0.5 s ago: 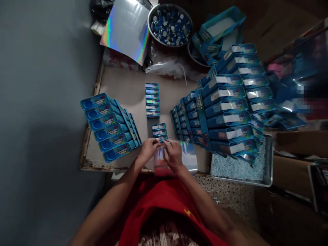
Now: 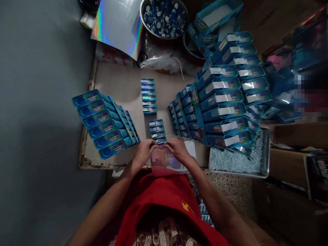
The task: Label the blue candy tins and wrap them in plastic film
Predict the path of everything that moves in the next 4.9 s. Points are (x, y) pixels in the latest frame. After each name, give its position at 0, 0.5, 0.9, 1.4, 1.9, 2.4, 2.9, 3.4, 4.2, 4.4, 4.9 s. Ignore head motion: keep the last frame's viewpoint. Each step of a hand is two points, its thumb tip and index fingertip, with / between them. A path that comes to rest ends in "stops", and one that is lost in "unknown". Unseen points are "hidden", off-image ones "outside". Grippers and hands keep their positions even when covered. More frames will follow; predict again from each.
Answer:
holographic label strip: hidden hidden hidden hidden hidden hidden (150, 163) (72, 139) (77, 104) (82, 102) (80, 101)
left hand: (156, 145)/(157, 147) (155, 142)/(157, 144) (154, 143)/(156, 144) (155, 139)/(157, 141) (166, 155)/(166, 153) (153, 159)/(153, 164) (146, 167)/(145, 170) (62, 146)/(60, 126) (69, 110)/(66, 102) (81, 107)/(73, 106) (55, 109)/(81, 106)
right hand: (166, 145)/(165, 147) (162, 146)/(160, 140) (163, 154)/(159, 150) (169, 157)/(166, 160) (169, 152)/(173, 154) (170, 163)/(169, 151) (154, 161)/(160, 164) (75, 133)/(96, 134) (88, 98)/(98, 102) (92, 98)/(103, 98) outside/(43, 81)

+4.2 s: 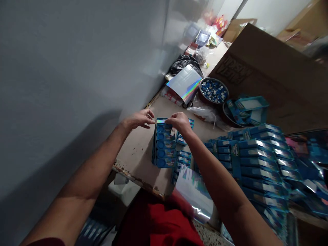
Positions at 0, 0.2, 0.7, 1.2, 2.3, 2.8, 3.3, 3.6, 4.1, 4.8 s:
holographic label strip: hidden hidden (177, 124) (163, 126) stops
left hand: (157, 124)/(154, 118) (160, 123)/(153, 120) (178, 128)/(174, 127) (159, 126)/(155, 130) (149, 149)/(144, 149) (189, 170)/(190, 168) (188, 171)/(188, 168) (192, 186)/(189, 184) (190, 185)/(189, 188) (185, 170)/(185, 171)
right hand: (166, 121)/(169, 125) (168, 121)/(175, 124) (173, 96)/(177, 114) (171, 121)/(176, 120) (185, 133)/(186, 127) (202, 189)/(200, 180) (193, 178)/(192, 171) (196, 190)/(193, 177) (195, 190)/(192, 182) (201, 194)/(199, 194)

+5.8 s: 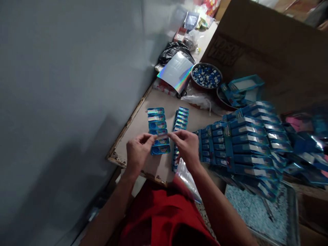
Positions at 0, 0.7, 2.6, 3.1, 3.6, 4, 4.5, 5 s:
holographic sticker sheet: (186, 181) (186, 181) (186, 181) (187, 175) (178, 173) (178, 177) (177, 171) (176, 171)
holographic label strip: (162, 137) (152, 126) stops
left hand: (156, 137)/(155, 139) (150, 125)/(145, 125) (151, 132)/(149, 138) (188, 164)/(188, 164) (182, 163)/(180, 163) (181, 164)/(182, 161) (179, 160)/(179, 161) (178, 159)/(177, 161)
right hand: (169, 133)/(169, 137) (157, 124)/(164, 124) (159, 129)/(168, 127) (203, 176)/(205, 173) (194, 174)/(194, 164) (189, 163)/(188, 166) (184, 163)/(182, 157) (184, 173)/(182, 166)

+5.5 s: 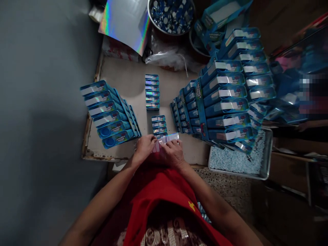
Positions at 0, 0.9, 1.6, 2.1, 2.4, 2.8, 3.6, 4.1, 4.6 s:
holographic label strip: hidden (161, 155) (102, 135) (108, 132) (105, 133) stops
holographic label strip: hidden hidden hidden (125, 138) (117, 136) (91, 148) (104, 146) (111, 143) (112, 141)
left hand: (155, 139)/(157, 140) (156, 154)/(157, 154) (86, 139)/(93, 141) (99, 135)/(105, 137) (92, 137)/(92, 140) (81, 150)/(92, 154) (92, 148)/(95, 154) (101, 145)/(105, 150) (137, 155)/(136, 161)
right hand: (162, 148)/(160, 144) (165, 158)/(170, 158) (110, 129)/(115, 132) (115, 127)/(123, 125) (99, 118)/(119, 117) (62, 143)/(95, 127) (114, 140)/(114, 130) (117, 135)/(120, 130) (138, 144)/(139, 135)

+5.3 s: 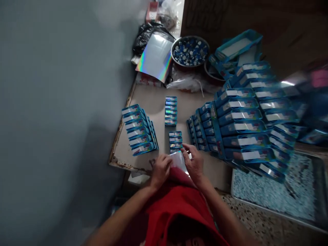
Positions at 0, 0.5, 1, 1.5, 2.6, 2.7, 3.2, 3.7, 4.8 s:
bundle of blue candy tins: (138, 130) (137, 131) (170, 104) stops
holographic sticker sheet: (179, 168) (173, 164) (173, 164) (173, 164) (171, 166) (172, 165) (173, 164) (174, 167) (174, 167)
holographic label strip: hidden hidden hidden hidden hidden hidden hidden (176, 159) (134, 120)
left hand: (169, 162)/(170, 161) (127, 129)/(139, 128) (169, 98)/(167, 97) (176, 154)/(178, 151) (176, 152)/(177, 154) (177, 152)/(178, 154) (177, 151)/(178, 152) (171, 154)/(175, 155) (129, 118)/(129, 121)

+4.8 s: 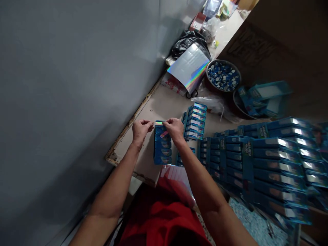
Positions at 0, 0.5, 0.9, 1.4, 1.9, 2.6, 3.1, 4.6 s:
holographic label strip: (165, 134) (168, 131) (165, 134) (158, 131) stops
right hand: (164, 122)/(164, 125) (167, 119)/(173, 120) (166, 118)/(172, 122) (165, 129)/(170, 126) (165, 128)/(172, 126) (206, 178)/(204, 171) (200, 180)/(198, 168) (202, 178)/(202, 171)

